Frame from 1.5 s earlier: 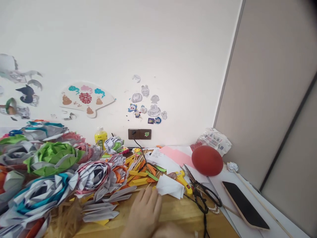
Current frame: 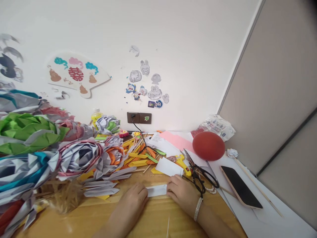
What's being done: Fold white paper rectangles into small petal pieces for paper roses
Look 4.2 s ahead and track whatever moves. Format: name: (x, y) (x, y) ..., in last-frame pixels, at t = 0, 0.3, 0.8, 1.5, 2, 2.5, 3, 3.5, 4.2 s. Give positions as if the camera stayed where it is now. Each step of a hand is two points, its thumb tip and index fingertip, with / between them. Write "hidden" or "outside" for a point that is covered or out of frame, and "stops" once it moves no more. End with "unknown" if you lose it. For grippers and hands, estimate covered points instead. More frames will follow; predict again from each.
left hand: (145, 196)/(145, 202) (146, 193)/(146, 201) (145, 194)/(145, 202) (144, 191)/(144, 197) (144, 188)/(144, 193) (143, 190)/(145, 185) (145, 192)/(152, 188) (147, 191)/(148, 195) (147, 186)/(148, 191)
right hand: (167, 191)/(167, 193) (166, 192)/(167, 193) (165, 188)/(166, 192) (167, 187)/(168, 190) (163, 189)/(162, 190) (170, 190)/(166, 195) (174, 190)/(167, 193) (165, 186)/(165, 190) (163, 189)/(162, 190)

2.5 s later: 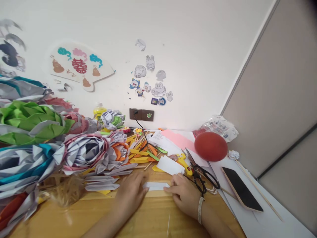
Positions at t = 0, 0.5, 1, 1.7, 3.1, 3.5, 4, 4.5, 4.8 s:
white paper piece folded into a narrow petal: (156, 186) (159, 187) (157, 186) (157, 187) (156, 189) (157, 188) (158, 188) (158, 194) (158, 197)
left hand: (144, 187)/(146, 183) (146, 189)/(152, 186) (148, 189)/(149, 193) (148, 184)/(149, 188) (154, 184)/(154, 187) (156, 187)/(152, 184) (154, 189)/(150, 192) (152, 194)/(151, 203) (155, 198)/(156, 207)
right hand: (171, 189)/(166, 193) (175, 189)/(168, 191) (165, 185)/(165, 188) (164, 187)/(163, 188) (165, 189)/(158, 192) (163, 190)/(159, 184) (164, 189)/(164, 191) (162, 193)/(162, 202) (158, 197)/(159, 206)

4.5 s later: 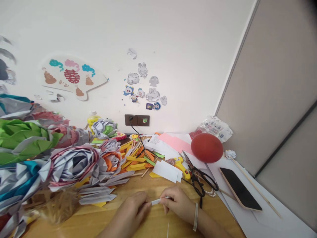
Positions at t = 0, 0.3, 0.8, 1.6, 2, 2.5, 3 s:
white paper piece folded into a narrow petal: (156, 202) (156, 205) (156, 206) (155, 195) (154, 192) (143, 176) (136, 171)
left hand: (149, 202)/(149, 212) (153, 206)/(154, 215) (153, 205)/(151, 218) (150, 193)/(143, 204) (146, 187)/(142, 202) (133, 177)/(130, 189) (131, 179)/(135, 171)
right hand: (159, 200)/(160, 210) (156, 204)/(158, 215) (157, 204)/(158, 209) (166, 192)/(168, 201) (167, 190)/(167, 200) (167, 187)/(165, 193) (174, 182)/(167, 173)

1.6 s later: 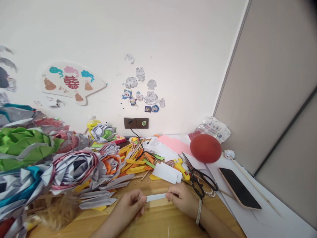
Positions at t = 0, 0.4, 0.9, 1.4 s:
white paper piece folded into a narrow petal: (156, 197) (154, 194) (143, 179) (136, 174)
left hand: (150, 196)/(143, 207) (145, 189)/(142, 205) (133, 180)/(130, 192) (131, 182)/(135, 174)
right hand: (166, 194)/(169, 203) (167, 192)/(167, 203) (167, 189)/(165, 195) (174, 184)/(167, 175)

